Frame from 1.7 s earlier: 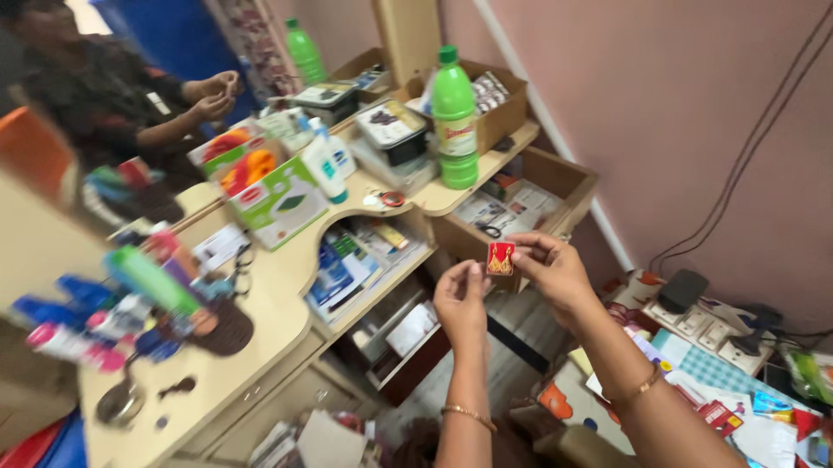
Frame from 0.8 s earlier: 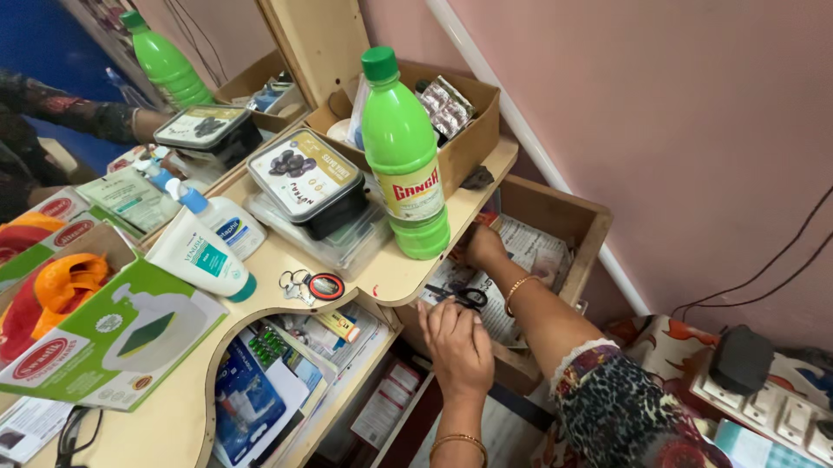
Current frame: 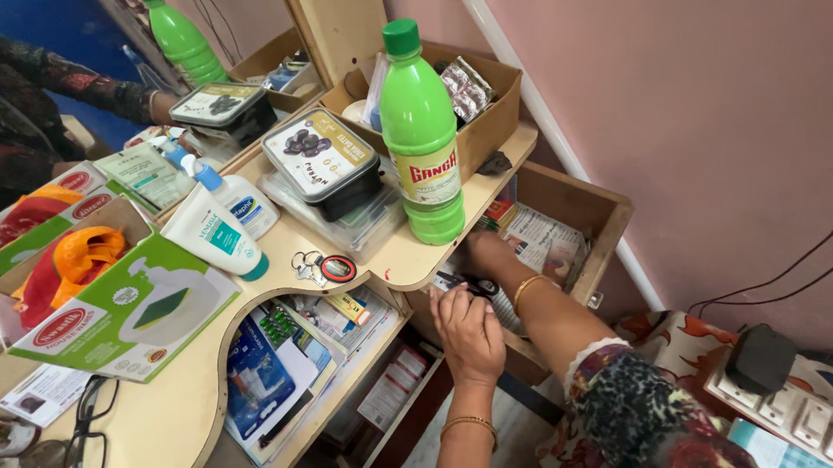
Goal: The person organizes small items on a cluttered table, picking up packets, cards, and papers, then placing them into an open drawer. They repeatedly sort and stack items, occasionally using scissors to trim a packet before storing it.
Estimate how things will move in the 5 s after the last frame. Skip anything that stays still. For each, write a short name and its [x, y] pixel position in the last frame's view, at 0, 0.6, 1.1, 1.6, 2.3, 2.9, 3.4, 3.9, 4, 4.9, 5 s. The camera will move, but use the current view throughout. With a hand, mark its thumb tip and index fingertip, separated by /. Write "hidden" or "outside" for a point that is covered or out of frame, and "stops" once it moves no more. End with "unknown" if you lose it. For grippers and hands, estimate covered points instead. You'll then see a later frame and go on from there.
left hand: [491, 306]/[486, 305] [490, 308]/[485, 308] [492, 308]/[486, 308] [491, 307]/[486, 306] [498, 308]/[491, 304] [644, 350]/[608, 316] outside outside outside outside outside
right hand: [462, 264]/[469, 250] [479, 237]/[472, 231] [476, 239]/[472, 243] [479, 240]/[474, 242] [475, 241]/[472, 243] outside outside outside outside outside outside

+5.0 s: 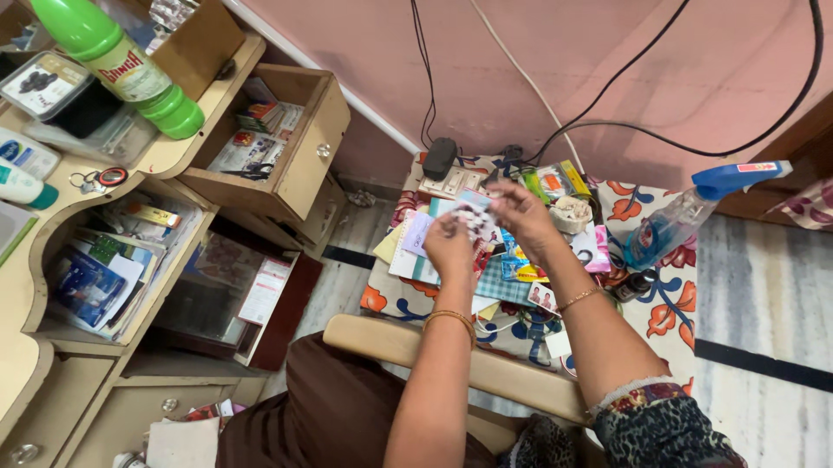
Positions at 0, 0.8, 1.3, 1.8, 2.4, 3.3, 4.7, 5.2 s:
bindi packet with dark dots: [474, 218] [437, 211] [435, 214] [375, 235] [300, 220] [190, 197] [203, 145] [231, 144]
red and white packet: [483, 259] [474, 241] [489, 227] [469, 220] [323, 272] [282, 149] [237, 153] [237, 153]
left hand: [463, 216]/[457, 211] [427, 218]/[423, 217] [427, 218]/[423, 216] [383, 245]/[382, 229] [302, 280]/[308, 274] [228, 204]/[224, 203] [210, 168]/[174, 172] [176, 221]/[147, 230]
right hand: [496, 205]/[494, 193] [483, 227]/[493, 227] [510, 211]/[509, 211] [491, 197]/[492, 200] [311, 242]/[313, 239] [277, 151]/[291, 137] [237, 152]/[239, 147] [244, 162]/[251, 159]

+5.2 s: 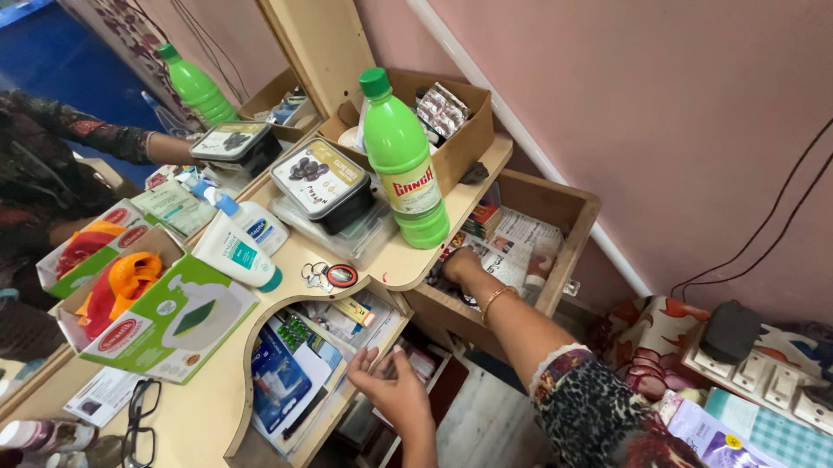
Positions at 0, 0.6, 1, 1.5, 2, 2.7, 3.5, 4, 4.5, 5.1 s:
bindi packet with dark dots: [449, 251] [448, 275] stops
white Veet card with black strip: outside outside outside outside outside outside outside outside [535, 243] [510, 237]
left hand: [400, 350]/[366, 350] [668, 401]/[651, 388] outside outside outside/[758, 464] outside outside [700, 434]/[678, 417] [535, 332]/[514, 311] [529, 322]/[505, 300]
right hand: [450, 267]/[455, 265] [750, 411]/[734, 401] outside outside outside outside outside outside [553, 259]/[548, 247] [514, 251]/[512, 247]

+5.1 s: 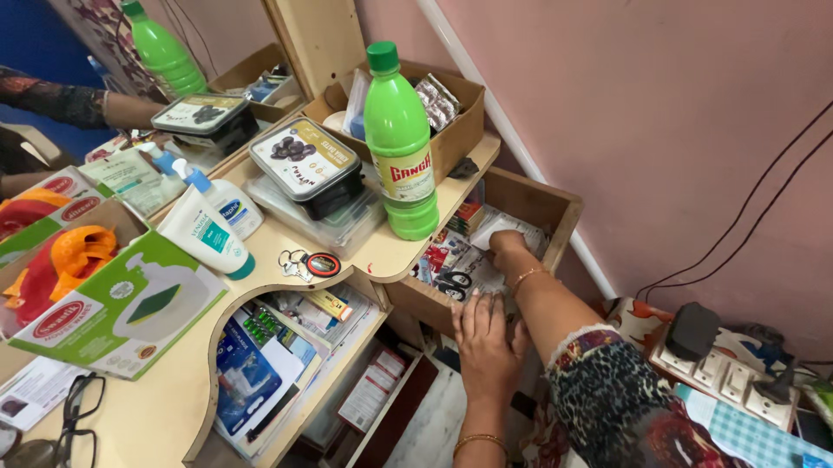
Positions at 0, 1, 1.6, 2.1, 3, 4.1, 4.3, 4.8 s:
lavender and purple sachet: outside outside [686, 457] [691, 467] [672, 452] [740, 415] outside outside
left hand: [521, 318]/[497, 295] [710, 446]/[687, 419] outside outside outside/[636, 463] outside outside outside
right hand: [495, 245]/[494, 242] outside outside outside outside/[742, 458] outside outside outside

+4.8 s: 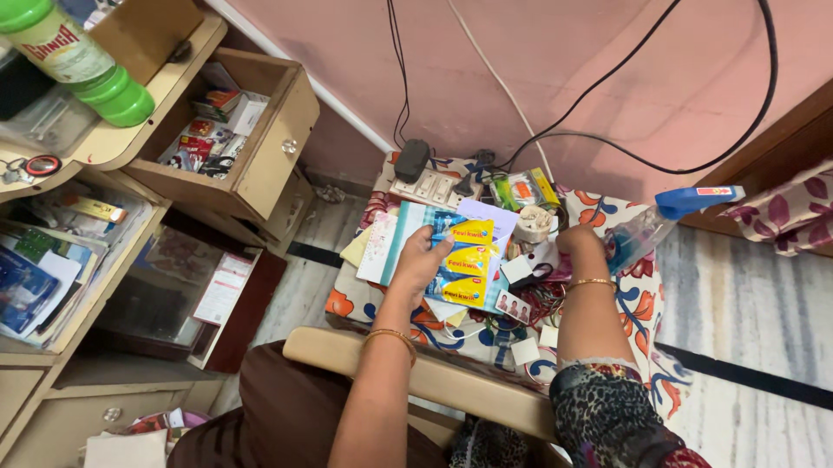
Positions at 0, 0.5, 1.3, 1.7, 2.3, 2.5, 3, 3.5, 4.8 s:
yellow and blue Fevikwik strip: [461, 260] [456, 261] [440, 246] [435, 247] [360, 244] [304, 240] [106, 163] outside outside
lavender and purple sachet: [489, 221] [486, 219] [463, 203] [459, 198] [359, 196] [328, 189] [267, 149] [228, 94] hidden
pink and white packet: [564, 255] [551, 259] [566, 202] [488, 234] [392, 194] [361, 197] [271, 127] hidden hidden
left hand: [453, 238]/[454, 233] [451, 239]/[451, 234] [434, 227]/[438, 223] [431, 225]/[433, 218] [382, 229]/[382, 222] [356, 223]/[358, 212] [234, 187]/[234, 177] [169, 158]/[167, 157] [171, 126]/[177, 136]
right hand: [561, 244]/[576, 238] [554, 240]/[568, 241] [583, 170]/[587, 175] [473, 198]/[465, 190] [421, 201]/[409, 188] [403, 198]/[388, 191] [325, 146]/[322, 149] [265, 95]/[283, 86] [193, 132]/[188, 108]

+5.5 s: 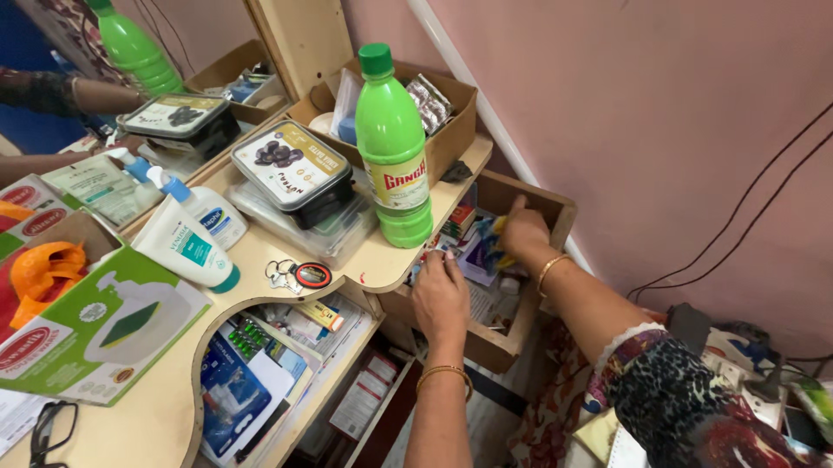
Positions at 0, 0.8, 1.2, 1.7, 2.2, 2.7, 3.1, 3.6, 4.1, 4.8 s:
yellow and blue Fevikwik strip: [495, 241] [484, 263] [485, 243] stops
peach cream tube with white cap: [510, 282] [510, 282] [510, 282] [510, 282] hidden hidden hidden hidden [491, 229] [346, 231]
left hand: [449, 252]/[443, 258] [452, 254]/[446, 263] [450, 255]/[443, 265] [449, 253]/[443, 264] [451, 255]/[445, 264] [448, 252]/[443, 264] [441, 252]/[436, 259] [439, 256]/[432, 258] [434, 258]/[424, 255] [425, 279]/[423, 273]
right hand: [504, 235]/[522, 204] [468, 241]/[473, 242] [501, 198]/[488, 190] [491, 230]/[498, 232] [481, 271]/[464, 270] [499, 289]/[495, 288] [505, 282]/[501, 280] [486, 301]/[479, 298] [527, 220]/[522, 217] [361, 269]/[370, 266]

